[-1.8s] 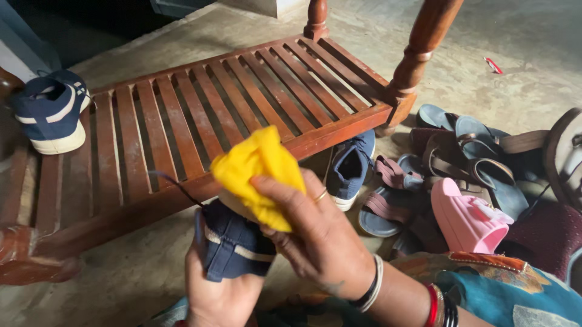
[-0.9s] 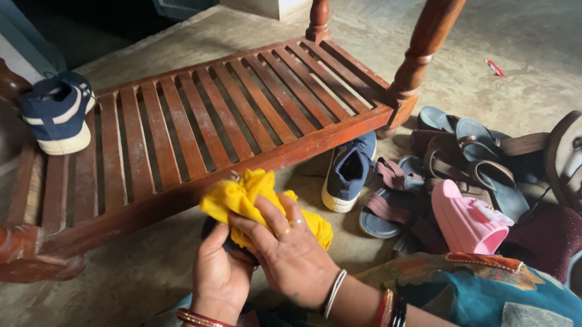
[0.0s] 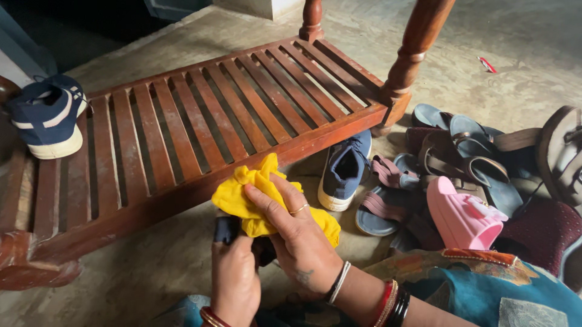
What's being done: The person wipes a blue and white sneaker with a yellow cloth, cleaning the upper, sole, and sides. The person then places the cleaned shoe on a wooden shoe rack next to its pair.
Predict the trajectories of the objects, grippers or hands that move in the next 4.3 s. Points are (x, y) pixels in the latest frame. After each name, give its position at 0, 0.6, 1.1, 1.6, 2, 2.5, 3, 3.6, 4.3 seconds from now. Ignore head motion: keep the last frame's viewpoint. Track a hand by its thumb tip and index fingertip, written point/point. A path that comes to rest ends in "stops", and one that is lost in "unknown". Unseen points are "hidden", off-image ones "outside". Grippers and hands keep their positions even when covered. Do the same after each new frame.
navy blue and white sneaker: (244, 233) (224, 219) (228, 216) (233, 210) (232, 215) (229, 215) (234, 217) (242, 210) (244, 215)
yellow cloth: (262, 200) (283, 212) (292, 220) (265, 188) (303, 230) (276, 195) (279, 233) (271, 199) (272, 189)
left hand: (255, 225)/(245, 204) (190, 219)/(203, 209) (212, 215)/(221, 202) (227, 211)/(237, 209) (209, 217)/(216, 207) (212, 217)/(221, 210) (226, 225)/(224, 210) (257, 229)/(252, 213) (256, 231)/(255, 218)
right hand: (269, 231)/(248, 187) (277, 225)/(283, 193) (277, 245)/(275, 208) (273, 231)/(270, 172) (284, 256)/(294, 221) (276, 205)/(282, 168) (286, 234)/(283, 219) (271, 211)/(264, 170) (272, 205)/(269, 171)

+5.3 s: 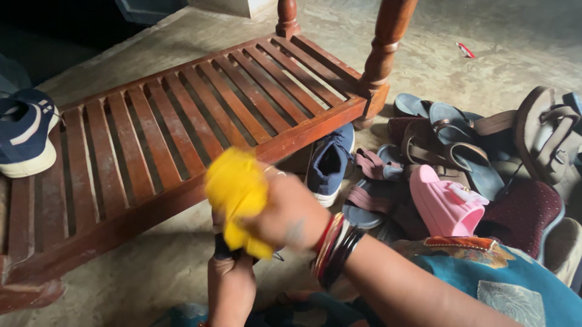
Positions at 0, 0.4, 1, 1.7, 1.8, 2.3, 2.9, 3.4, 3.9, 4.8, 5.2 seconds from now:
navy blue and white sneaker: (227, 238) (238, 230) (234, 249) (230, 245) (213, 269) (225, 220) (227, 189) (236, 183) (234, 193) (248, 205) (238, 189)
yellow cloth: (237, 198) (246, 188) (216, 214) (263, 209) (255, 230) (288, 161) (214, 210) (193, 238) (170, 273) (275, 146) (199, 238)
left hand: (248, 241)/(245, 222) (257, 243)/(254, 230) (255, 245)/(258, 247) (280, 274)/(269, 270) (266, 273)/(262, 257) (237, 222)/(236, 198) (144, 232)/(214, 207) (150, 217)/(233, 200) (142, 232)/(215, 203) (163, 216)/(250, 192) (147, 222)/(224, 196)
right hand: (240, 214)/(231, 177) (236, 198)/(251, 164) (235, 235)/(220, 179) (250, 197)/(251, 194) (241, 229)/(249, 222) (300, 137)/(312, 123) (240, 221)/(222, 200) (225, 259)/(209, 230) (208, 299)/(181, 264) (277, 171)/(268, 136) (230, 262)/(206, 231)

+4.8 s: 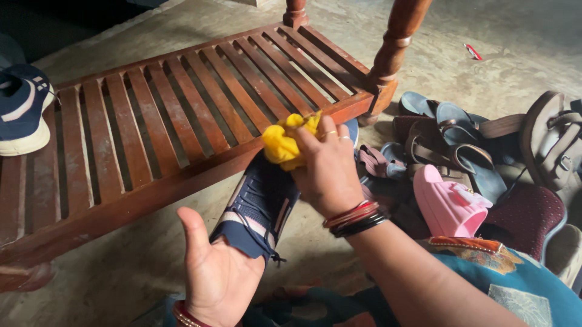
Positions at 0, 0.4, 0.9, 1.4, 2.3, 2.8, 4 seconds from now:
navy blue and white sneaker: (261, 200) (250, 183) (254, 185) (264, 201) (263, 186) (256, 197) (252, 178)
yellow cloth: (289, 141) (210, 231) (213, 223) (293, 135) (219, 222) (286, 143) (209, 232)
left hand: (176, 208)/(262, 186) (158, 212)/(236, 190) (160, 214)/(235, 194) (180, 217)/(268, 195) (163, 220)/(249, 194) (165, 212)/(256, 189) (151, 215)/(223, 199)
right hand: (290, 166)/(283, 131) (240, 257)/(218, 225) (241, 250)/(217, 215) (302, 155)/(291, 129) (225, 254)/(218, 212) (299, 169)/(283, 136) (234, 254)/(206, 226)

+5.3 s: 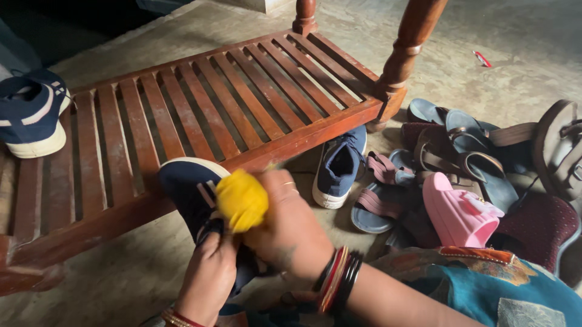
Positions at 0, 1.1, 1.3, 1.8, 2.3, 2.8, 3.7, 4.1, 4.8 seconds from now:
navy blue and white sneaker: (207, 209) (222, 238) (220, 231) (215, 208) (207, 204) (208, 207) (214, 230) (224, 240) (227, 238)
yellow cloth: (241, 200) (194, 187) (188, 179) (283, 187) (255, 202) (233, 180) (245, 198) (270, 206) (277, 202)
left hand: (227, 223)/(238, 227) (186, 224)/(213, 206) (190, 227)/(214, 206) (175, 210)/(184, 196) (182, 203)/(200, 186) (183, 205)/(217, 189) (258, 242)/(253, 224) (263, 262)/(259, 253) (253, 258)/(256, 250)
right hand: (247, 222)/(247, 182) (212, 214)/(194, 162) (203, 213)/(179, 162) (286, 199)/(289, 175) (256, 217)/(254, 191) (232, 197)/(233, 167) (245, 214)/(238, 200) (258, 208)/(262, 196) (271, 209)/(263, 202)

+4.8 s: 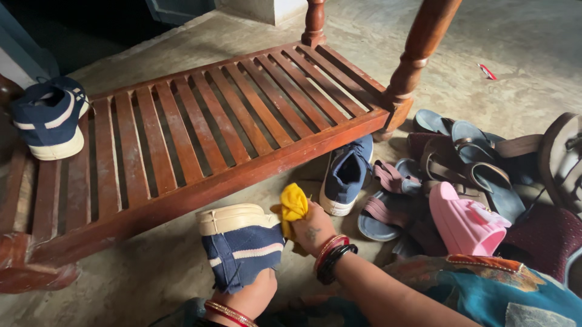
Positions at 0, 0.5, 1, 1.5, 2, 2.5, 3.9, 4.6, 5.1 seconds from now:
navy blue and white sneaker: (242, 243) (235, 242) (232, 242) (240, 242) (236, 242) (212, 248) (255, 181) (227, 192) (217, 207)
yellow cloth: (292, 209) (273, 208) (263, 192) (293, 211) (269, 203) (289, 194) (304, 222) (282, 210) (284, 204)
left hand: (268, 264)/(270, 256) (265, 256)/(262, 236) (264, 265)/(261, 254) (264, 257)/(269, 244) (271, 264)/(267, 241) (253, 245)/(253, 249) (220, 204)/(250, 184) (260, 263)/(260, 239) (231, 222)/(235, 203)
right hand: (286, 215)/(278, 208) (271, 217)/(264, 197) (258, 208)/(258, 188) (286, 214)/(289, 206) (268, 215)/(254, 197) (286, 210)/(285, 190) (287, 199)/(276, 194) (256, 216)/(261, 186) (280, 223)/(273, 194)

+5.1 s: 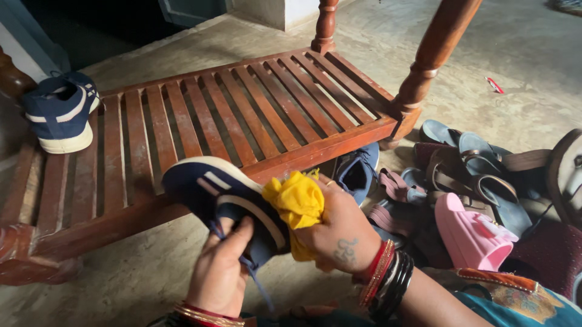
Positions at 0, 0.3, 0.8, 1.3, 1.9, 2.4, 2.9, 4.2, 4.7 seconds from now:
navy blue and white sneaker: (229, 207) (256, 195) (267, 199) (262, 202) (265, 201) (229, 169) (290, 230) (299, 228) (227, 186)
yellow cloth: (297, 207) (321, 213) (320, 231) (321, 234) (316, 230) (280, 208) (319, 170) (337, 166) (244, 239)
left hand: (243, 222)/(247, 204) (272, 239)/(280, 238) (225, 215)/(237, 241) (223, 210)/(254, 188) (219, 212)/(251, 187) (252, 223)/(218, 188) (302, 253)/(279, 205) (299, 247)/(282, 210) (212, 217)/(197, 185)
right hand: (293, 226)/(286, 197) (292, 200)/(289, 187) (299, 226)/(274, 201) (301, 222)/(280, 210) (305, 188)/(280, 184) (250, 255)/(292, 172) (305, 180)/(322, 141) (315, 180)/(326, 148) (255, 264)/(250, 222)

